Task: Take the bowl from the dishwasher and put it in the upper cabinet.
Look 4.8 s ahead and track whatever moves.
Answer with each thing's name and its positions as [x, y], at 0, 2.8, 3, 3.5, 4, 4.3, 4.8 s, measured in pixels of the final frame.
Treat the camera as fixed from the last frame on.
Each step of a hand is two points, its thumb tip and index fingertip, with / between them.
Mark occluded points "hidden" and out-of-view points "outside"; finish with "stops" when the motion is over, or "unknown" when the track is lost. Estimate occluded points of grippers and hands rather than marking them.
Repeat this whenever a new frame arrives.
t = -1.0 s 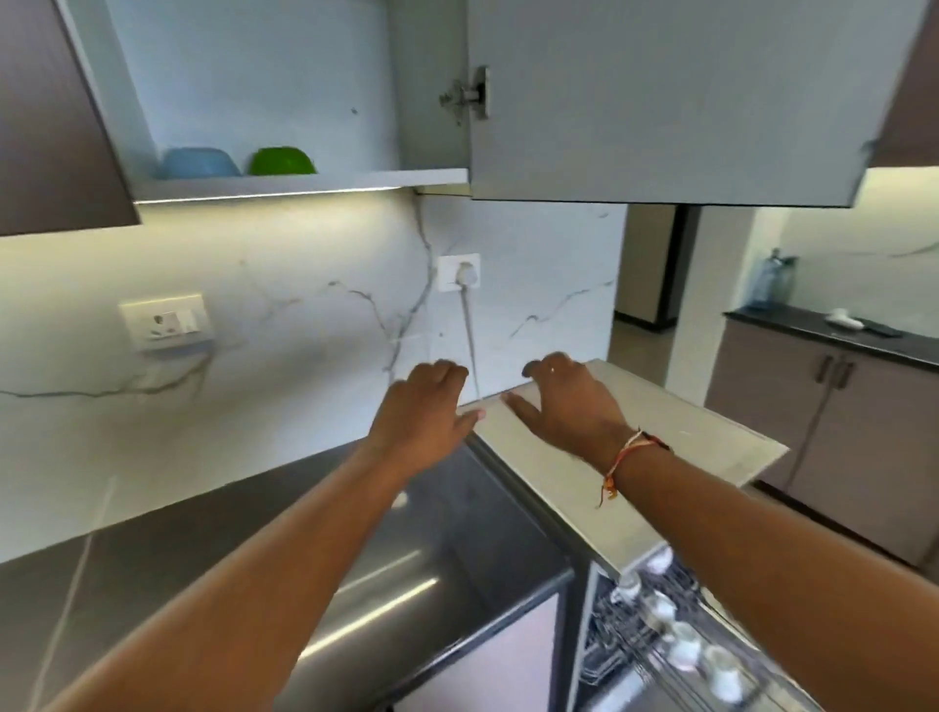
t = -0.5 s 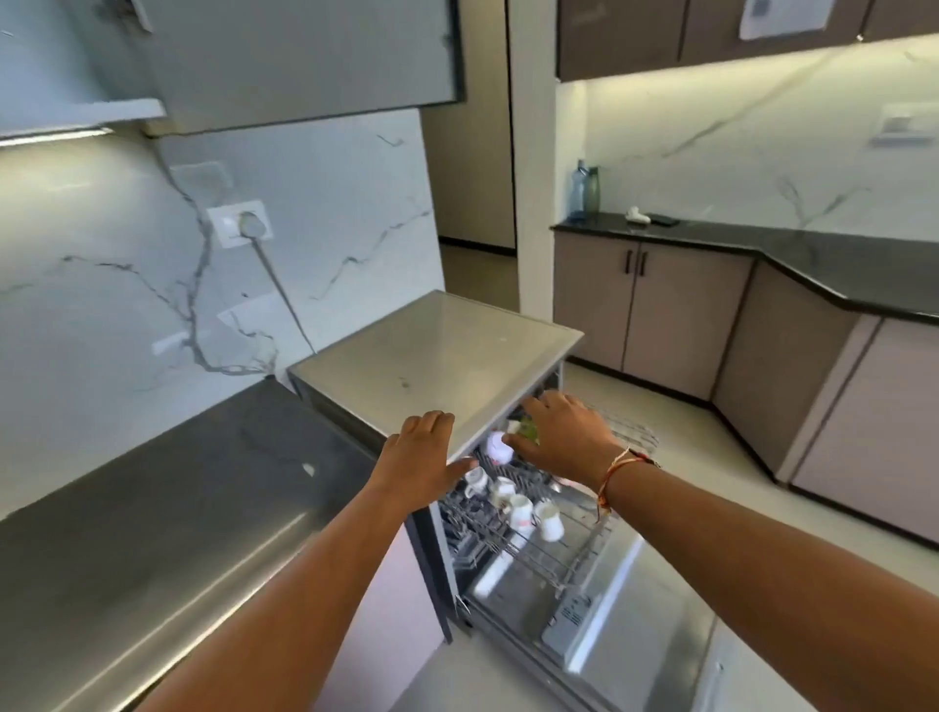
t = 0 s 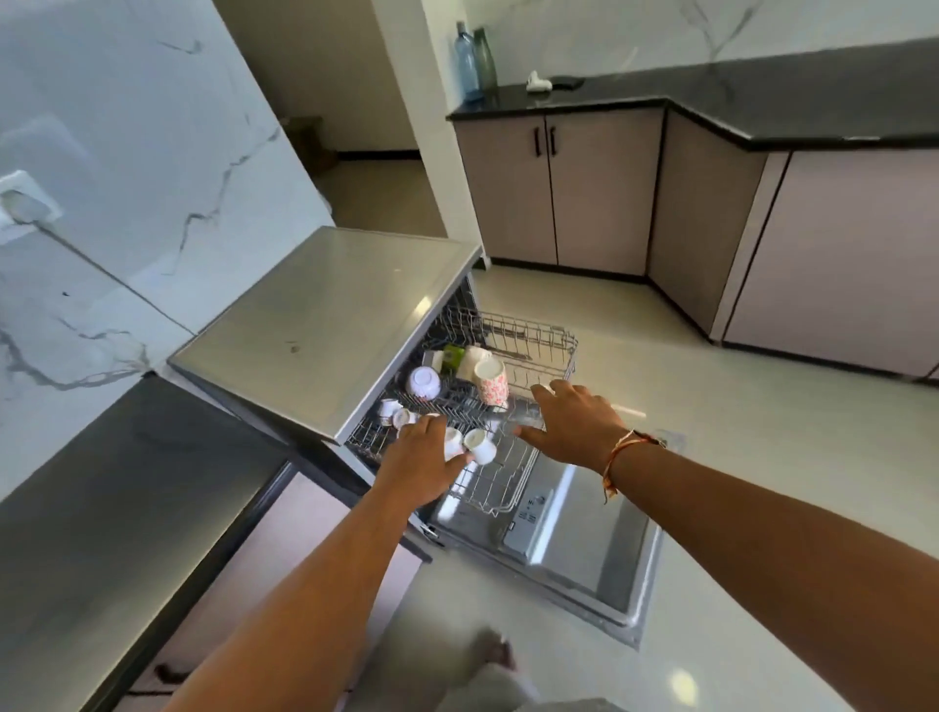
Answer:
white floral bowl: [424, 383] [419, 379] [420, 383] [422, 415] outside outside outside
small cream bowl: [434, 360] hidden [433, 354] [468, 375] [139, 430] outside outside
left hand: [468, 454]/[445, 424] [430, 383]/[405, 382] [439, 388]/[402, 384] [451, 423]/[399, 407] [72, 534]/outside outside outside
right hand: [513, 430]/[533, 392] [429, 338]/[426, 334] [438, 345]/[429, 333] [457, 394]/[475, 356] [128, 494]/[140, 400] outside outside

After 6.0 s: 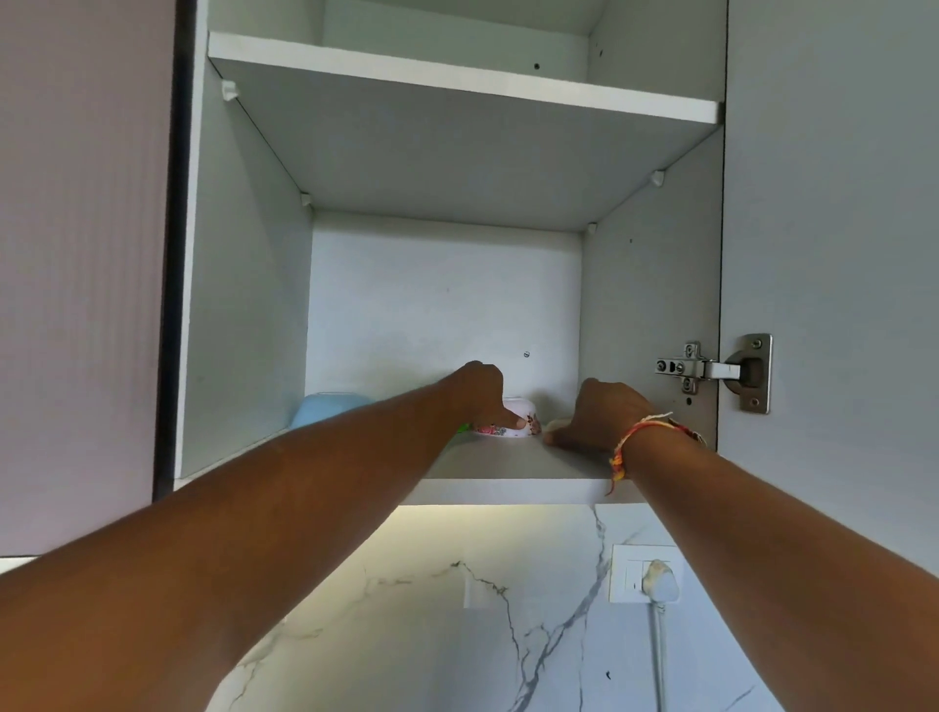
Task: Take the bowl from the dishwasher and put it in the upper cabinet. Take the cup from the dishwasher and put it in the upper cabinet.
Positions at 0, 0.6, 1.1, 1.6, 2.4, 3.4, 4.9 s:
left hand: [524, 419]/[481, 409] [489, 419]/[502, 427] [495, 413]/[495, 420] [546, 581]/[537, 533] unknown
right hand: [545, 426]/[582, 411] [580, 426]/[589, 424] [595, 419]/[596, 423] [565, 496]/[584, 487] unknown

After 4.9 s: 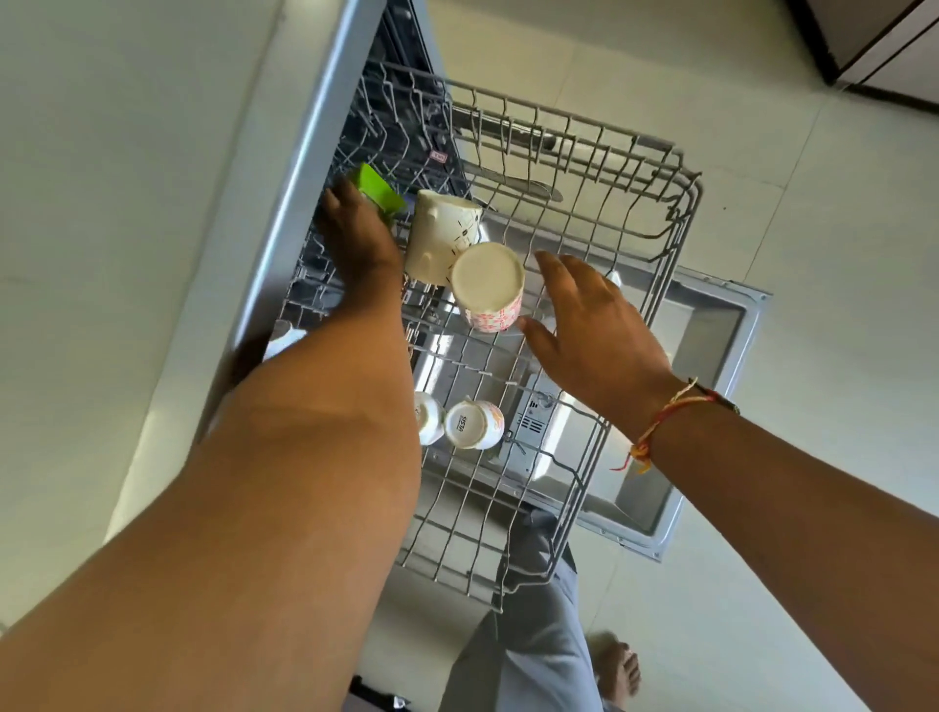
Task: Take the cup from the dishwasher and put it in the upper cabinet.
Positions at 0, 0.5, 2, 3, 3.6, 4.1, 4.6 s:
small lime green square bowl: [377, 191] [448, 464] hidden hidden hidden hidden hidden
left hand: [353, 193]/[333, 171] [487, 478]/[406, 435] unknown
right hand: [524, 319]/[544, 246] [573, 468]/[594, 355] unknown

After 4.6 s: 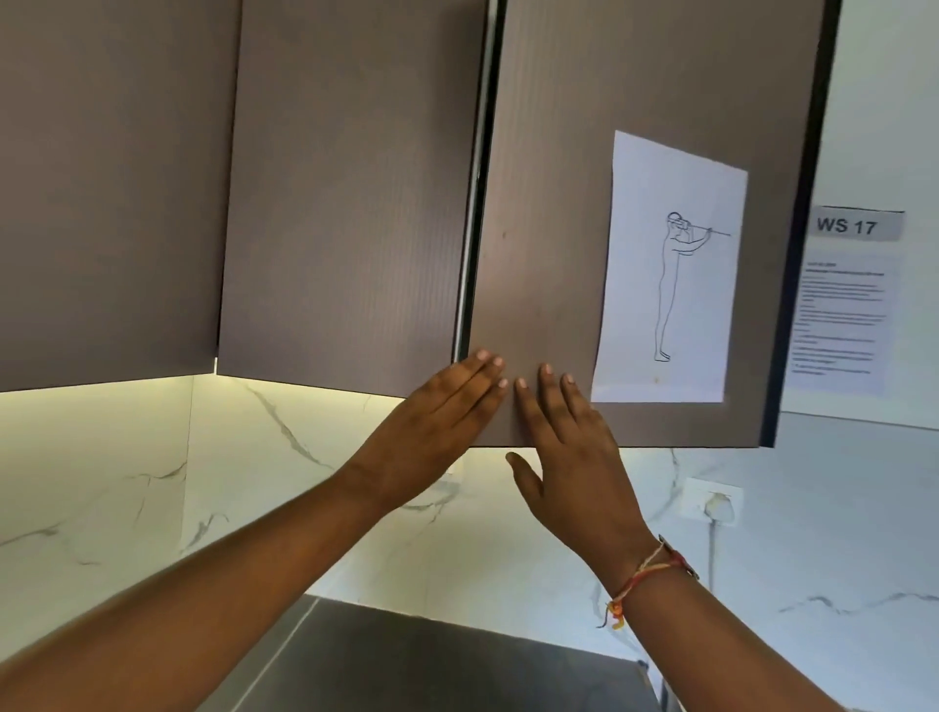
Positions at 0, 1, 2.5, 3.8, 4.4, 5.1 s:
plain brown cabinet door: [352, 191] [336, 237] [324, 200] [547, 199] [528, 265] outside
left hand: [455, 427]/[495, 370] [433, 385]/[400, 364] [383, 419]/[372, 409] [602, 488]/[602, 416] [631, 516]/[628, 446] outside
right hand: [511, 451]/[529, 382] [461, 416]/[473, 366] [429, 384]/[453, 358] [615, 531]/[664, 441] [644, 546]/[686, 467] outside

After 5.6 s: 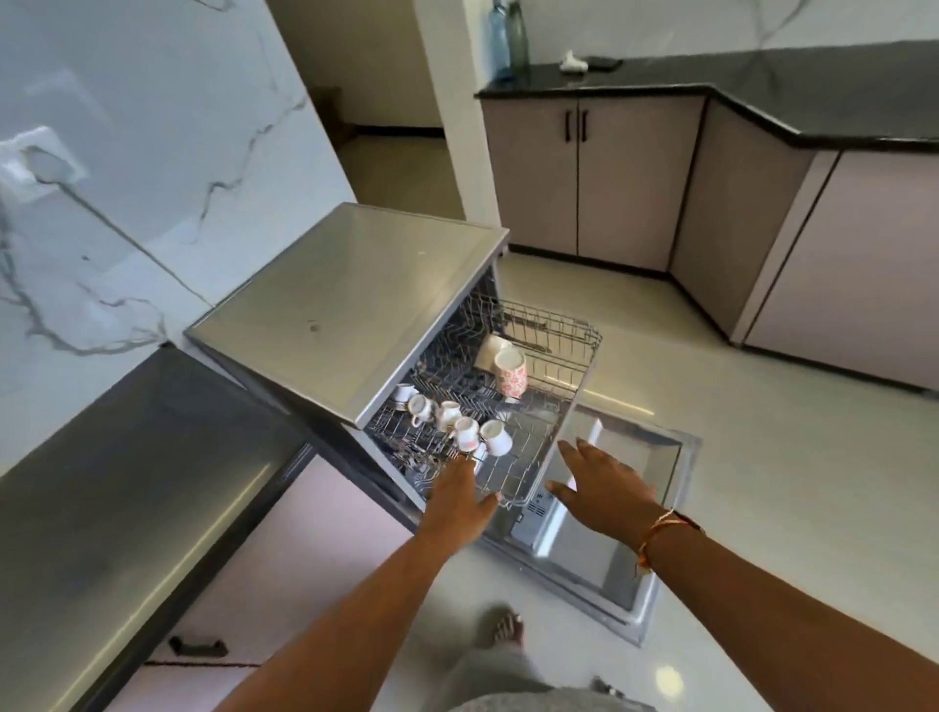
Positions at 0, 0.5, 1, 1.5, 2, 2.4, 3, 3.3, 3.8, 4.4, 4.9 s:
small white cup with red motif: [467, 433] [467, 433] [470, 427] [459, 421] [428, 425] [137, 514] hidden hidden hidden outside outside
small white cup: [496, 437] [496, 437] [490, 433] [493, 422] [486, 410] [254, 445] outside hidden outside outside outside
left hand: [497, 490]/[472, 459] [482, 448]/[461, 423] [476, 438]/[461, 418] [468, 432]/[450, 410] [449, 442]/[414, 408] [194, 508]/[98, 500] unknown
right hand: [548, 480]/[562, 437] [508, 440]/[516, 411] [492, 445]/[490, 417] [489, 432]/[493, 407] [476, 431]/[480, 391] [240, 487]/[243, 419] outside unknown

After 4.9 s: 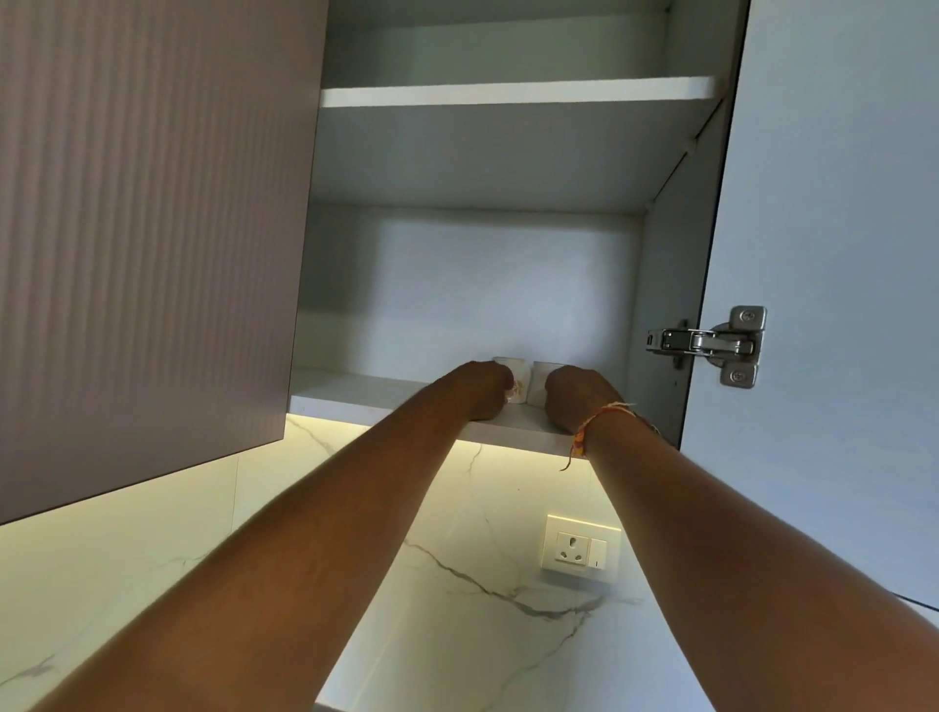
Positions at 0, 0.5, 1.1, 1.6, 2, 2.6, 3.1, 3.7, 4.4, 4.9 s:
left hand: [498, 397]/[505, 379] [495, 398]/[497, 385] [503, 496]/[492, 450] outside unknown
right hand: [552, 398]/[556, 393] [552, 403]/[554, 402] [532, 540]/[550, 495] outside unknown

